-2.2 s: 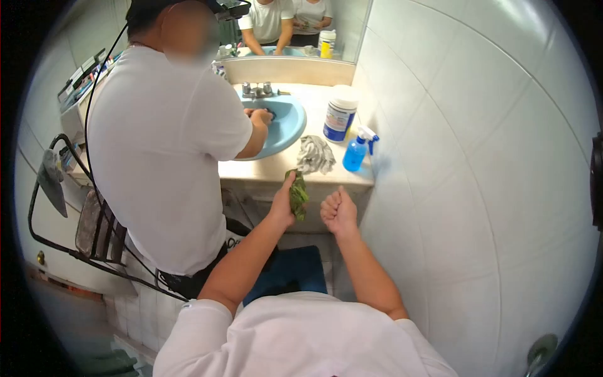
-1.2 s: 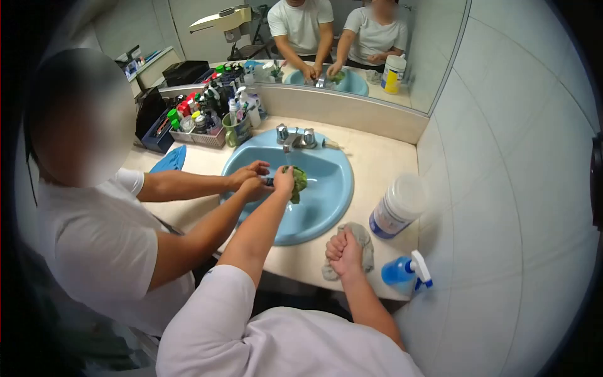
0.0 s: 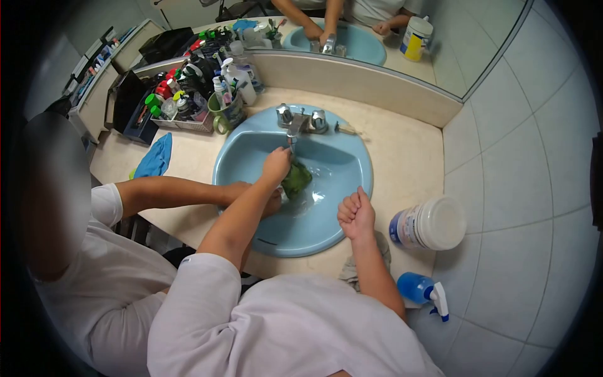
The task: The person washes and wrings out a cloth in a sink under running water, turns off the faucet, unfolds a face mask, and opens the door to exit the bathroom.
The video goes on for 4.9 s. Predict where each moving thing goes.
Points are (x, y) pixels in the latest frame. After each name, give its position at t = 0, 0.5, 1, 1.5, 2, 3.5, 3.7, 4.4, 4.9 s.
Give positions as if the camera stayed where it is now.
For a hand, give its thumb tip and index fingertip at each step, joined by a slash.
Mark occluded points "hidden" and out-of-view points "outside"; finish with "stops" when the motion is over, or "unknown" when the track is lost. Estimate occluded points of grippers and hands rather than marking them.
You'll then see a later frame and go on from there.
green cloth: (297, 179) (297, 181) (300, 177) (305, 172) (302, 165) (302, 170) (299, 166) (289, 164) (274, 167)
left hand: (289, 156)/(287, 154) (297, 155)/(292, 155) (298, 154)/(297, 156) (305, 159)/(306, 158) (294, 150)/(301, 144) (294, 169)/(298, 161) (287, 173)/(292, 160) (275, 168)/(282, 158) (276, 159)/(281, 151)

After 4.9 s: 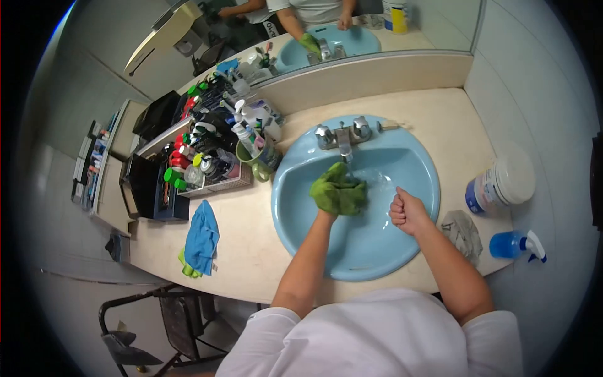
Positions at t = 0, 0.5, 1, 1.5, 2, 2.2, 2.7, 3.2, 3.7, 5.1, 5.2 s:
green cloth: (337, 192) (344, 201) (347, 202) (354, 206) (353, 211) (350, 208) (361, 208) (347, 195) (355, 192) (364, 206) (369, 197)
left hand: (337, 184)/(337, 173) (360, 194)/(358, 179) (352, 196)/(355, 184) (347, 191)/(353, 179) (346, 195)/(358, 186) (336, 192)/(349, 187) (353, 189)/(363, 188) (346, 189)/(354, 188) (326, 186)/(337, 177) (359, 180)/(373, 191) (364, 207)/(362, 211)
right hand: (398, 187)/(402, 203) (354, 182)/(355, 173) (346, 195)/(352, 186) (342, 187)/(347, 177) (352, 184)/(357, 176) (369, 182)/(365, 183) (359, 177)/(368, 178) (336, 191)/(346, 194) (371, 169)/(368, 168) (365, 200)/(369, 190) (380, 183)/(379, 176)

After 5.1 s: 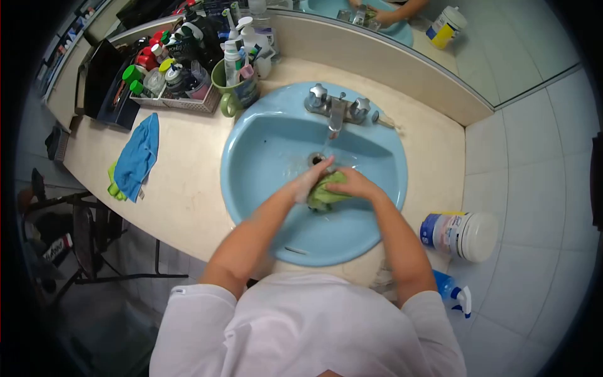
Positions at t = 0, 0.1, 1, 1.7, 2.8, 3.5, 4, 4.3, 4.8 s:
green cloth: (326, 190) (335, 183) (333, 174) (315, 167) (331, 170) (327, 167) (330, 169) (323, 167) (331, 168)
left hand: (335, 163)/(343, 180) (328, 193)/(321, 194) (312, 157)/(326, 167) (316, 166)/(323, 164) (318, 141)/(319, 144) (319, 202)/(317, 172) (317, 151)/(322, 149) (303, 137)/(312, 141) (304, 135)/(317, 139)
right hand: (329, 184)/(336, 174) (352, 174)/(352, 165) (366, 149)/(360, 150) (313, 150)/(318, 144) (344, 157)/(342, 159) (336, 143)/(336, 146) (333, 147)/(326, 140) (332, 151)/(328, 146) (342, 148)/(339, 151)

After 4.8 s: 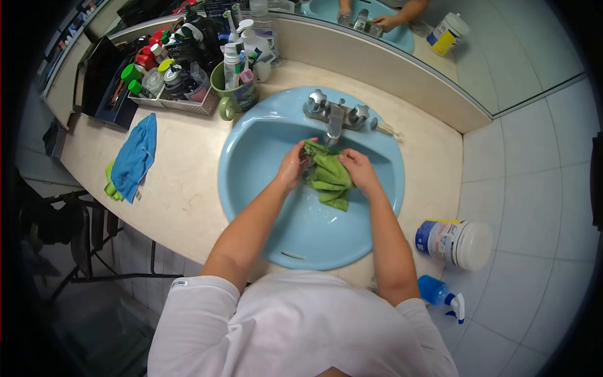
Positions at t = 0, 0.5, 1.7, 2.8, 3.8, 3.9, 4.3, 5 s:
left hand: (302, 141)/(315, 144) (327, 156)/(322, 148) (315, 154)/(318, 152) (302, 162)/(301, 157) (325, 174)/(330, 154) (328, 176)/(332, 154) (315, 156)/(311, 149) (314, 150)/(315, 156)
right hand: (340, 155)/(336, 157) (334, 151)/(329, 152) (339, 139)/(338, 139) (349, 143)/(347, 138) (345, 176)/(352, 158) (333, 170)/(339, 153) (337, 153)/(334, 152) (329, 153)/(327, 156)

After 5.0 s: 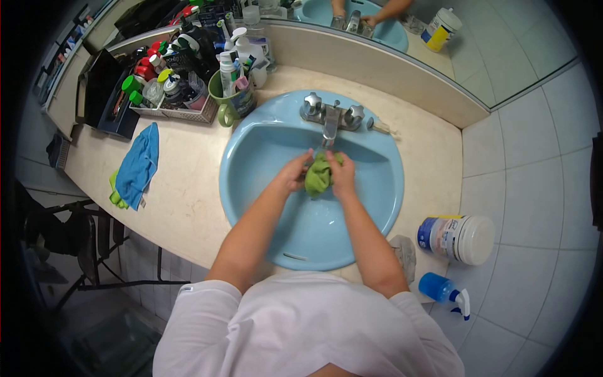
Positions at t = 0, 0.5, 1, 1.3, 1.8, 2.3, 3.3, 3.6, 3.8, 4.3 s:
green cloth: (319, 174) (318, 174) (312, 158) (303, 176) (315, 164) (309, 166) (317, 178) (316, 186) (316, 186) (314, 178)
left hand: (312, 152)/(314, 158) (314, 157)/(318, 160) (289, 143)/(285, 143) (302, 147)/(316, 155) (313, 150)/(308, 154) (290, 160)/(288, 156) (303, 158)/(303, 158) (302, 161)/(305, 163) (316, 165)/(319, 166) (315, 154)/(316, 154)
right hand: (326, 155)/(325, 158) (328, 153)/(334, 152) (331, 157)/(338, 143) (305, 176)/(301, 158) (316, 150)/(316, 148) (315, 168)/(323, 150) (329, 148)/(330, 145) (305, 145)/(300, 145) (302, 141)/(301, 151) (312, 147)/(320, 143)

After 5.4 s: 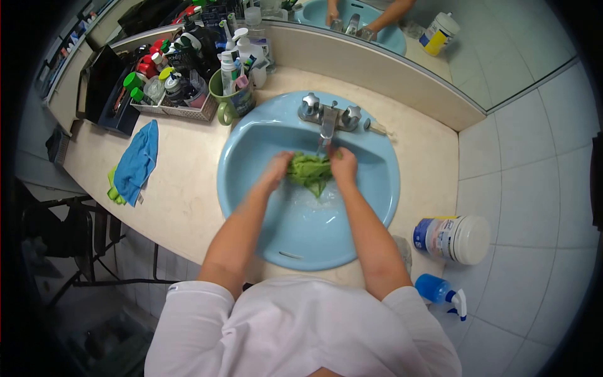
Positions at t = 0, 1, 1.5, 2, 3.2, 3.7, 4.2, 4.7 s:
green cloth: (310, 172) (305, 176) (285, 154) (293, 164) (312, 174) (307, 165) (317, 162) (311, 166)
left hand: (292, 150)/(295, 156) (306, 182)/(311, 183) (282, 145)/(296, 147) (291, 151)/(311, 154) (307, 156)/(310, 166) (301, 171)/(298, 157) (310, 170)/(306, 159) (302, 145)/(307, 152)
right hand: (330, 148)/(334, 154) (305, 149)/(305, 150) (309, 164)/(311, 163) (304, 164)/(315, 146) (324, 151)/(329, 152) (322, 145)/(318, 149) (327, 148)/(329, 145) (310, 146)/(309, 150)

